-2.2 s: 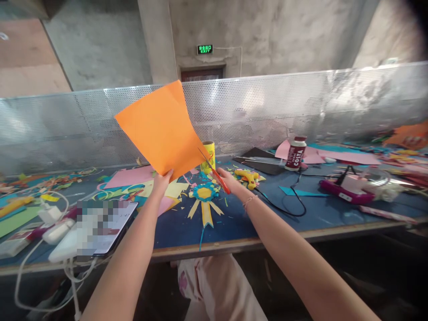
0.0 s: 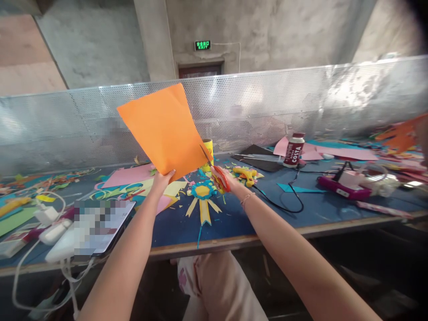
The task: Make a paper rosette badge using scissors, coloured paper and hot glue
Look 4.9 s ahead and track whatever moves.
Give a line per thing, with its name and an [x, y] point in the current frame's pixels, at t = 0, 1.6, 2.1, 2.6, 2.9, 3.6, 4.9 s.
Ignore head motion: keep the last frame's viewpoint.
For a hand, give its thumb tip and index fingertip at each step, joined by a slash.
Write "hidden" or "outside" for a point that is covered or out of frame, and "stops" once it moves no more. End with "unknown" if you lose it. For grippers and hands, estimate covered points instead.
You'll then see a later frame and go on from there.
large orange paper sheet: [164, 131] hidden hidden [171, 133] [173, 134] [177, 135] hidden
red and yellow handled scissors: [216, 172] [216, 172] [216, 171] [215, 171] [216, 170] [217, 171] [234, 178]
right hand: [209, 166]/[215, 174] [211, 165]/[215, 178] [210, 163]/[215, 176] [208, 165]/[215, 175] [208, 165]/[215, 175] [211, 163]/[215, 175] [230, 181]/[234, 182]

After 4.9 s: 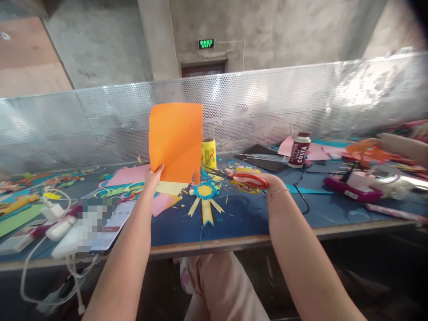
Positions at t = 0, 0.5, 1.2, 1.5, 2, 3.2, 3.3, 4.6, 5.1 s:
large orange paper sheet: hidden [189, 155] [190, 154] [190, 155] [190, 154] [174, 140] [175, 140] hidden [175, 177]
red and yellow handled scissors: [237, 178] [226, 182] [224, 181] [223, 181] [223, 182] [238, 181] [240, 183] hidden [236, 183]
right hand: [233, 180]/[237, 182] [222, 186]/[229, 189] [220, 183]/[230, 188] [219, 184]/[229, 188] [219, 184]/[227, 187] [231, 174]/[237, 174] [236, 178]/[238, 174] [221, 175]/[218, 172] [215, 179]/[214, 173]

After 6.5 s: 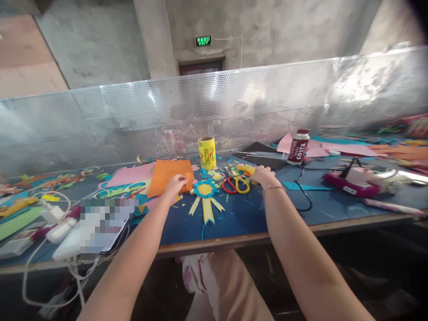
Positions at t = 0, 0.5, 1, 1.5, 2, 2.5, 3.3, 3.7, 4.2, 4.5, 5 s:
small orange paper strip: [189, 181] [174, 180] [193, 182] [191, 181] [192, 180] [196, 182] stops
yellow hot glue gun: [249, 171] [241, 169] [231, 165] [220, 162] [213, 166] [212, 166] [212, 165] [217, 163] [244, 170] [247, 173] [247, 173]
left hand: [189, 180]/[186, 180] [174, 180]/[173, 181] [193, 180]/[191, 180] [191, 179]/[188, 179] [191, 178]/[189, 179] [194, 181]/[194, 182] [194, 180]/[193, 181] [193, 179]/[192, 180] [194, 179]/[191, 178] [195, 179]/[192, 178] [196, 183]/[195, 182]

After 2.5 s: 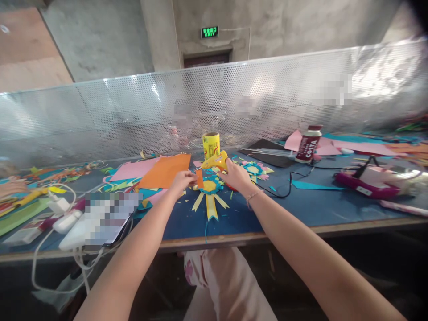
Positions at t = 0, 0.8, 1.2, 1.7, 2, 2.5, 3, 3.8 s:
small orange paper strip: [199, 178] [199, 178] [198, 177] [198, 177] [199, 177] [200, 178] [199, 178] [188, 170]
yellow hot glue gun: [217, 161] [217, 161] [222, 159] [250, 167] [255, 170] stops
red and yellow paper sheets: hidden hidden hidden hidden [350, 91] [350, 91] [233, 159] [240, 166]
left hand: [198, 177]/[198, 178] [197, 176]/[196, 177] [197, 175]/[195, 175] [197, 175]/[195, 174] [199, 175]/[196, 174] [200, 179]/[198, 178] [199, 177]/[195, 176] [187, 169]/[184, 168]
right hand: [220, 172]/[224, 166] [221, 171]/[225, 166] [222, 171]/[230, 164] [245, 169]/[253, 163] [228, 173]/[226, 167] [207, 182]/[204, 182] [237, 159]/[248, 135] [254, 175]/[258, 169]

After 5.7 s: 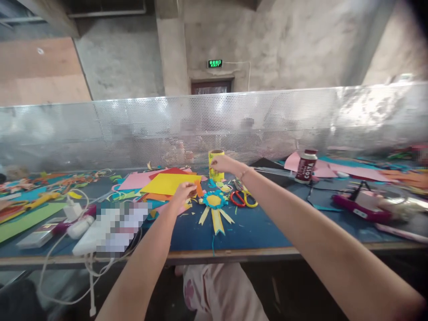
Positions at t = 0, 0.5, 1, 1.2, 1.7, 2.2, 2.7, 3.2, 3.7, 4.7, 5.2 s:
small orange paper strip: [199, 188] [204, 186] [206, 185] [206, 184] [208, 184] [209, 185] [210, 186] [211, 186] [211, 187] [214, 180] [225, 184]
left hand: [199, 187]/[195, 187] [204, 185]/[200, 185] [208, 187]/[204, 185] [207, 186]/[205, 185] [208, 187]/[205, 186] [207, 189]/[206, 186] [210, 188]/[207, 187] [211, 189]/[209, 188] [211, 189]/[208, 188] [208, 191]/[205, 193] [211, 202]/[206, 191]
right hand: [210, 168]/[211, 169] [209, 192]/[207, 189] [210, 186]/[211, 187] [210, 184]/[211, 186] [210, 183]/[212, 185] [210, 183]/[213, 184] [210, 184]/[212, 186] [208, 185]/[212, 187] [210, 184]/[212, 186] [215, 181]/[219, 182] [223, 185]/[227, 183]

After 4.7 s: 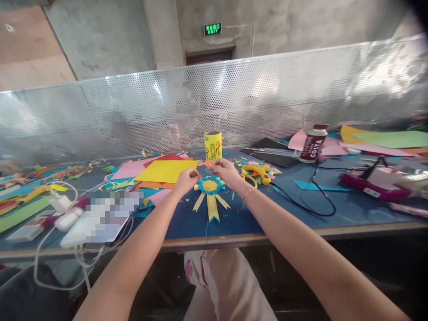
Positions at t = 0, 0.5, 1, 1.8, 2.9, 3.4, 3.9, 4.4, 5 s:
small orange paper strip: [209, 164] [221, 168] [216, 169] [213, 169] [214, 169] [213, 170] [214, 170] [223, 171] [210, 172]
blue and yellow paper rosette: [210, 185] [210, 185] [198, 163] [199, 165] [199, 164] [199, 165] [199, 165] [195, 180] [194, 186]
left hand: [203, 177]/[200, 178] [207, 187]/[201, 176] [192, 166]/[182, 157] [195, 169]/[184, 160] [195, 169]/[184, 159] [195, 169]/[184, 160] [195, 169]/[185, 160] [192, 177]/[184, 169] [211, 173]/[208, 173]
right hand: [210, 165]/[214, 166] [219, 169]/[224, 167] [215, 168]/[218, 166] [214, 169]/[216, 163] [214, 170]/[217, 165] [213, 171]/[217, 167] [214, 171]/[217, 165] [223, 173]/[224, 167] [208, 174]/[213, 170]

